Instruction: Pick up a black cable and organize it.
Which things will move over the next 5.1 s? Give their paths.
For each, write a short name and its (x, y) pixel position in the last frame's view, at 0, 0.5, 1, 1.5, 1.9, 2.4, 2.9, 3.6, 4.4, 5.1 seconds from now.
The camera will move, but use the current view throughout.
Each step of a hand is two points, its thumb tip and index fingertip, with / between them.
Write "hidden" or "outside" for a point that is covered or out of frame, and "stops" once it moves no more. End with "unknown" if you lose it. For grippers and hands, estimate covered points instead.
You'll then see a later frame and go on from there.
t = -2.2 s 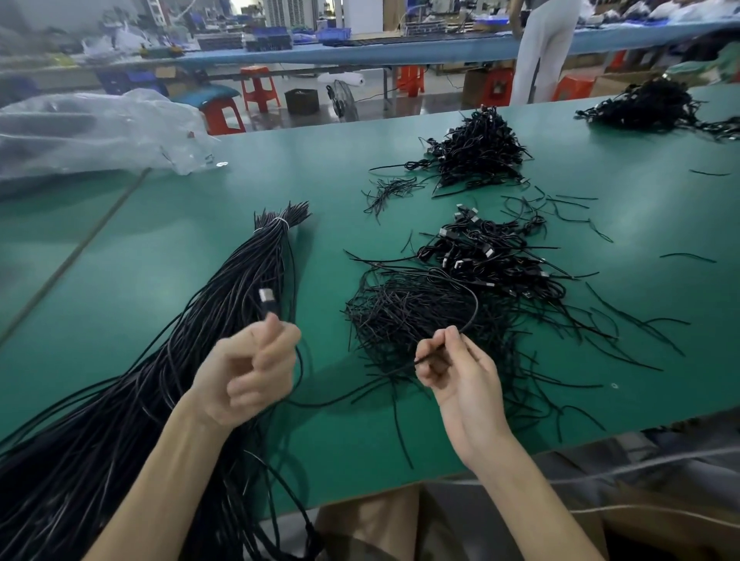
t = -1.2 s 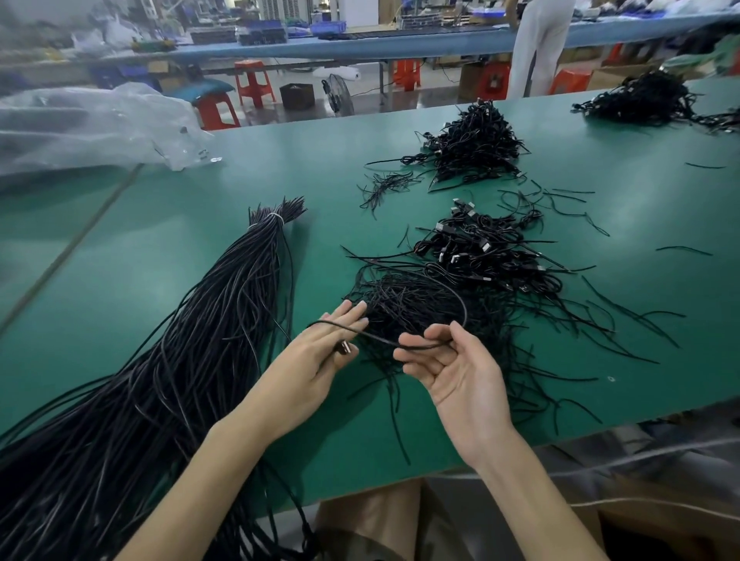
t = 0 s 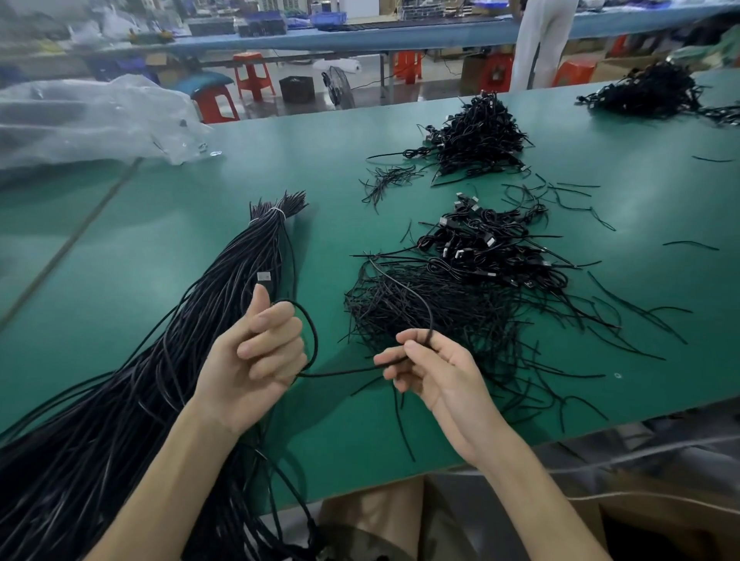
black USB cable: (330, 374) (373, 344) (340, 316) (314, 323) (315, 344) (353, 348) (330, 334) (343, 332) (344, 361) (356, 377)
left hand: (289, 294)/(287, 326) (362, 349)/(388, 371) (339, 320)/(349, 290) (270, 283)/(322, 277) (288, 289)/(281, 321) (367, 343)/(388, 368) (316, 302)/(357, 311) (319, 285)/(323, 323) (344, 370)/(347, 366) (352, 366)/(359, 361)
right hand: (408, 345)/(397, 340) (428, 333)/(414, 326) (400, 339)/(386, 353) (389, 348)/(378, 365) (395, 344)/(384, 365) (442, 315)/(404, 340) (373, 375)/(357, 381) (329, 368)/(354, 300) (377, 382)/(345, 330) (402, 383)/(373, 375)

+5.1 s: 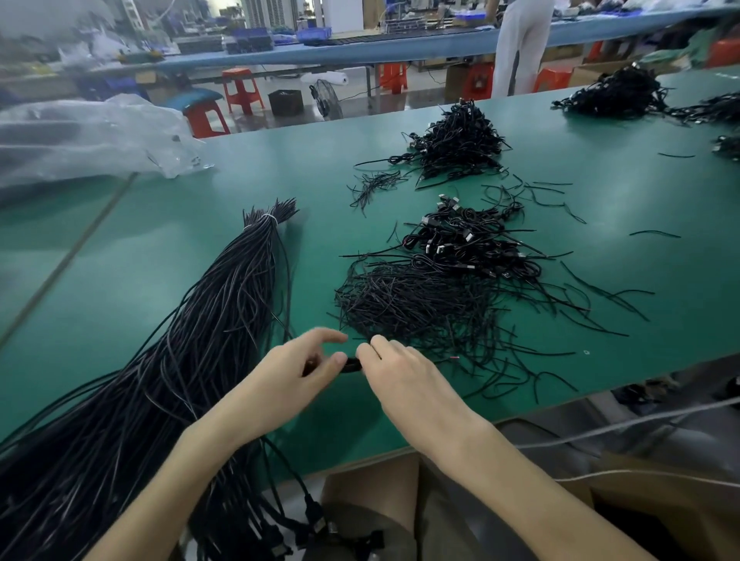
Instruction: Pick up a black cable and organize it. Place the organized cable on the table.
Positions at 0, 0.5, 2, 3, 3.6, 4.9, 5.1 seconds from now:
black USB cable: (347, 364) (335, 364) (324, 305) (337, 322) (336, 329) (329, 325) (338, 322)
left hand: (343, 354)/(350, 350) (349, 366)/(338, 365) (315, 315)/(336, 333) (327, 326)/(310, 350) (327, 329)/(312, 353) (322, 304)/(336, 342) (326, 318)/(344, 328)
right hand: (390, 368)/(363, 362) (374, 363)/(353, 362) (434, 276)/(436, 274) (313, 349)/(313, 294) (320, 346)/(328, 335) (348, 318)/(357, 336) (358, 306)/(369, 327)

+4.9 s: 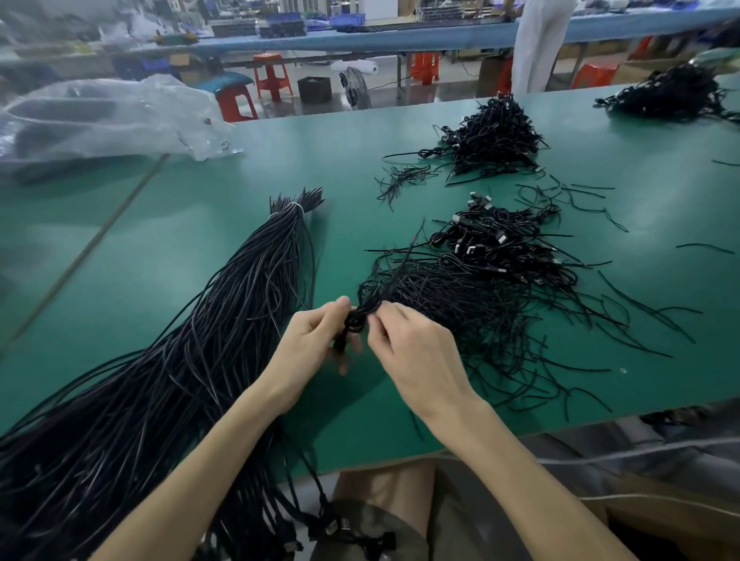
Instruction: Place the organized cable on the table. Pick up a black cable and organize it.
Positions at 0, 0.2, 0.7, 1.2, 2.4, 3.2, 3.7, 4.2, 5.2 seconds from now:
black USB cable: (355, 320) (365, 317) (392, 315) (370, 316) (356, 304) (457, 231) hidden hidden hidden
black USB cable: hidden hidden hidden hidden hidden hidden hidden (322, 305) (334, 381)
left hand: (349, 298)/(360, 338) (352, 313)/(370, 324) (384, 292)/(393, 307) (355, 312)/(380, 312) (356, 314)/(370, 308) (281, 291)/(265, 284) (327, 324)/(293, 320) (329, 327)/(312, 343) (301, 326)/(294, 327)
right hand: (374, 315)/(383, 333) (387, 303)/(396, 326) (386, 324)/(376, 333) (392, 326)/(397, 339) (379, 307)/(385, 329) (471, 231)/(453, 249) (388, 309)/(382, 311) (375, 347)/(355, 322) (337, 360)/(329, 339)

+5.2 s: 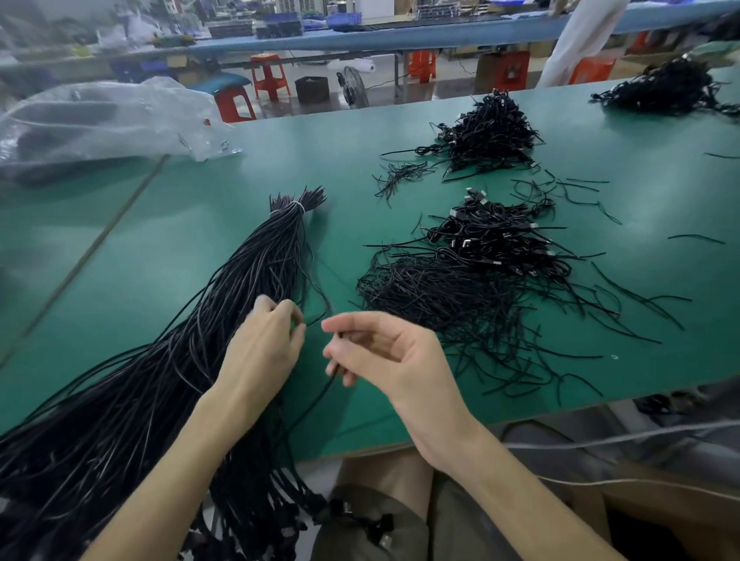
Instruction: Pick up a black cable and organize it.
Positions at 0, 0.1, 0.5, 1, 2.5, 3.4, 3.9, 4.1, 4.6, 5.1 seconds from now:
black USB cable: (335, 368) (356, 339) (405, 282) (404, 274) (391, 309) (369, 346) (346, 324) (341, 316) (360, 358) (361, 315)
left hand: (303, 320)/(296, 321) (322, 305)/(324, 318) (327, 298)/(356, 311) (308, 300)/(333, 264) (366, 378)/(365, 408) (362, 345)/(372, 375) (341, 287)/(379, 284) (315, 262)/(363, 249) (385, 363)/(375, 403) (355, 301)/(380, 294)
right hand: (338, 348)/(330, 329) (364, 312)/(358, 289) (488, 251)/(492, 236) (504, 281)/(508, 267) (457, 279)/(460, 262) (398, 333)/(409, 317) (381, 319)/(399, 309) (383, 330)/(399, 319) (393, 307)/(405, 295) (389, 322)/(397, 305)

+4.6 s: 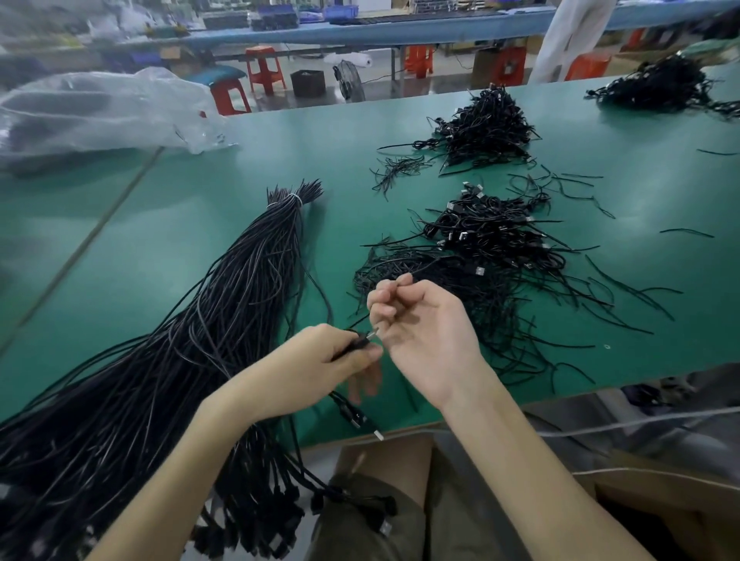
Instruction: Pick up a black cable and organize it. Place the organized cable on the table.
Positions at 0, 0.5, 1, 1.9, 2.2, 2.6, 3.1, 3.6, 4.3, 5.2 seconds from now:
black USB cable: (358, 344) (359, 301) (330, 313) (359, 321) (366, 327) (361, 318) (372, 325) (361, 335) (378, 329) (353, 293)
left hand: (382, 349)/(373, 388) (353, 289)/(377, 283) (323, 278)/(346, 296) (365, 289)/(381, 315) (374, 301)/(397, 331) (375, 314)/(395, 342) (361, 329)/(366, 334) (356, 336)/(343, 322) (374, 322)/(353, 358) (342, 291)/(342, 322)
right hand: (391, 295)/(402, 282) (387, 308)/(394, 291) (377, 339)/(367, 330) (342, 336)/(336, 302) (360, 349)/(351, 314) (353, 346)/(351, 308) (351, 350)/(367, 320) (364, 357)/(376, 360) (377, 337)/(378, 325) (407, 295)/(410, 300)

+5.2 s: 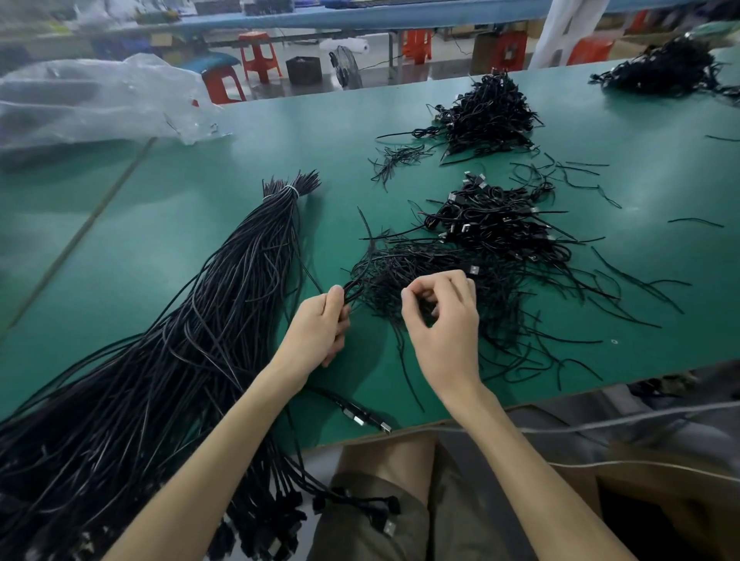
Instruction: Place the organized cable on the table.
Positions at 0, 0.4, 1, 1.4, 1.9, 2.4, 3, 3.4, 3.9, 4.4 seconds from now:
black USB cable: (351, 290) (364, 292) (375, 296) (391, 315) (384, 307) (385, 301) (376, 298) (378, 291) (353, 324) (348, 328)
black twist tie: (407, 291) (376, 308) (379, 303) (377, 311) (375, 320) (383, 314) (379, 309) (376, 305) (361, 314) (360, 319)
left hand: (339, 288)/(340, 320) (356, 286)/(346, 322) (364, 289)/(352, 326) (382, 307)/(359, 342) (371, 298)/(364, 333) (370, 298)/(376, 320) (378, 306)/(382, 280) (365, 279)/(364, 286) (368, 283)/(338, 318) (349, 287)/(339, 326)
right hand: (408, 293)/(410, 297) (378, 310)/(383, 316) (374, 304)/(383, 290) (365, 324)/(363, 302) (375, 325)/(382, 318) (388, 313)/(402, 322) (400, 306)/(397, 309) (389, 307)/(393, 315) (377, 308)/(383, 323) (376, 313)/(380, 327)

